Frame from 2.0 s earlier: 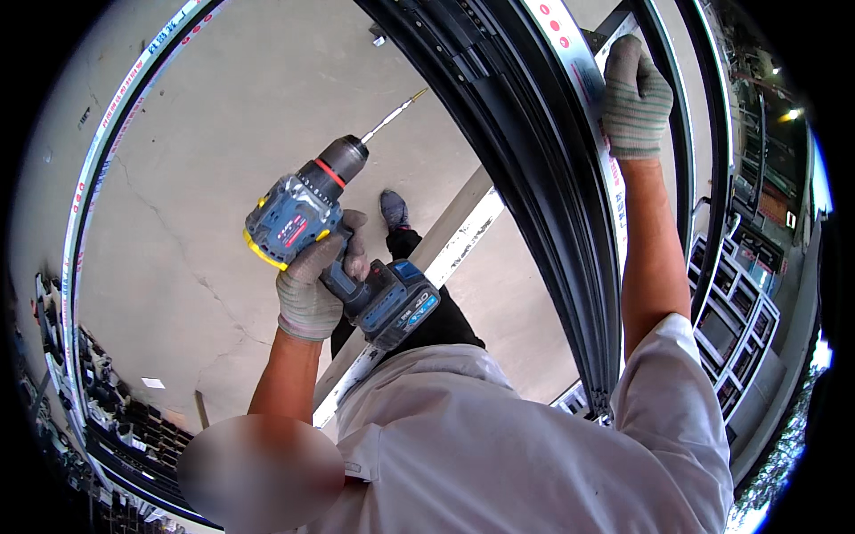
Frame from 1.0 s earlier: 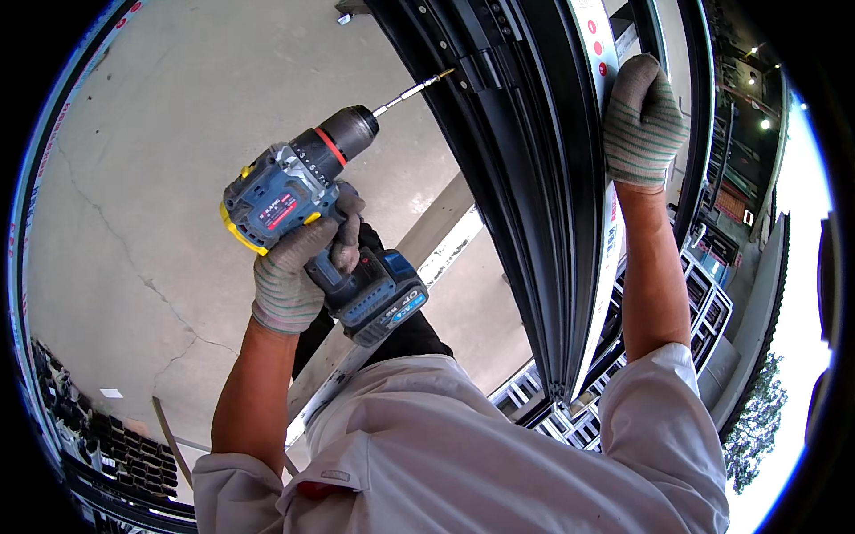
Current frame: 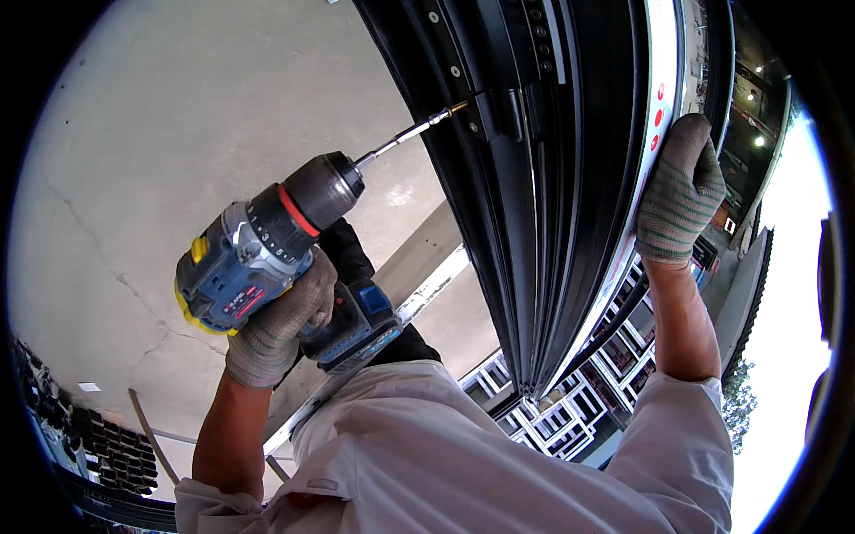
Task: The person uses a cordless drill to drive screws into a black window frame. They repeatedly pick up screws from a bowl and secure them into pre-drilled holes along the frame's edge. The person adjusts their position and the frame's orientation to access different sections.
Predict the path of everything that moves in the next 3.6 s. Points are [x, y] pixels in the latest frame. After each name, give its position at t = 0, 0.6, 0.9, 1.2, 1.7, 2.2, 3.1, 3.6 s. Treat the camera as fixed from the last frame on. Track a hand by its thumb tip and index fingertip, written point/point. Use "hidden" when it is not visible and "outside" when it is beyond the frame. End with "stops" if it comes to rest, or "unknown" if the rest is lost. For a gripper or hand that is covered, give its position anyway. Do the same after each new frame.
blue and yellow cordless drill: [254, 260] [255, 263] [256, 262] [255, 263] [258, 269] [266, 275] [281, 299] [286, 280]
brass screw: [460, 105] [465, 107] [466, 110] [468, 110] [471, 112] [476, 116] [468, 109] [467, 103]
left hand: [303, 264]/[313, 263] [312, 273]/[311, 274] [313, 271]/[310, 269] [314, 270]/[307, 264] [314, 268]/[309, 267] [293, 265]/[304, 264] [323, 299]/[319, 265] [317, 275]/[318, 247]

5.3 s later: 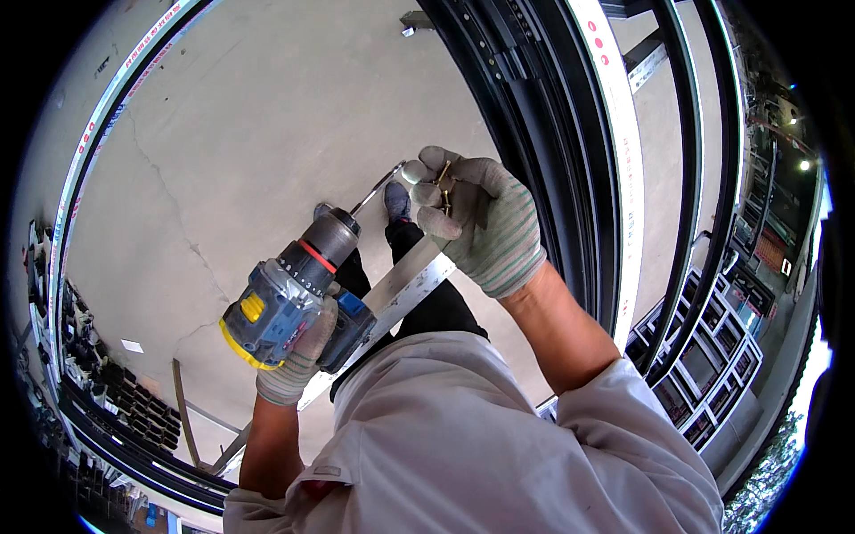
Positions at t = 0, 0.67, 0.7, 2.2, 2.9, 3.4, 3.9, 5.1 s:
blue and yellow cordless drill: [287, 300] [289, 318] [290, 319] [303, 290] [309, 286] [305, 258] [272, 188] [310, 90]
brass screw: [442, 171] [422, 186] [422, 187] [441, 161] [448, 156] [438, 138] [411, 48] [449, 7]
left hand: [331, 300]/[323, 289] [334, 313]/[328, 307] [336, 313]/[330, 307] [354, 301]/[350, 286] [358, 293]/[353, 279] [359, 270]/[358, 261] [324, 203]/[331, 194] [353, 105]/[360, 106]
right hand: [463, 162]/[431, 157] [445, 171]/[413, 174] [444, 170]/[412, 172] [462, 144]/[436, 152] [470, 139]/[446, 147] [460, 117]/[429, 135] [551, 64]/[540, 117] [599, 0]/[601, 26]

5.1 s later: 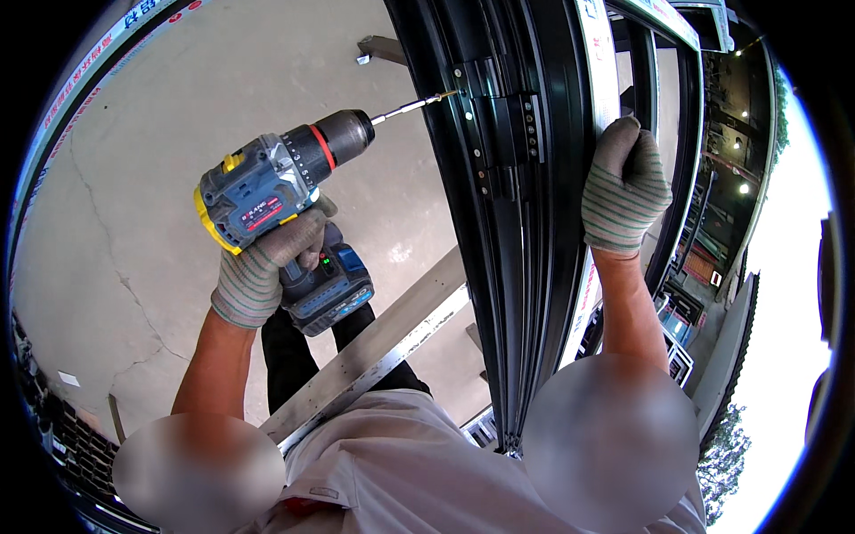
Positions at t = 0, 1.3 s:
blue and yellow cordless drill: [267, 184] [273, 204]
brass screw: [452, 93] [468, 105]
left hand: [321, 215]/[326, 209] [325, 241]/[314, 217]
right hand: [620, 123]/[608, 145] [615, 165]/[629, 140]

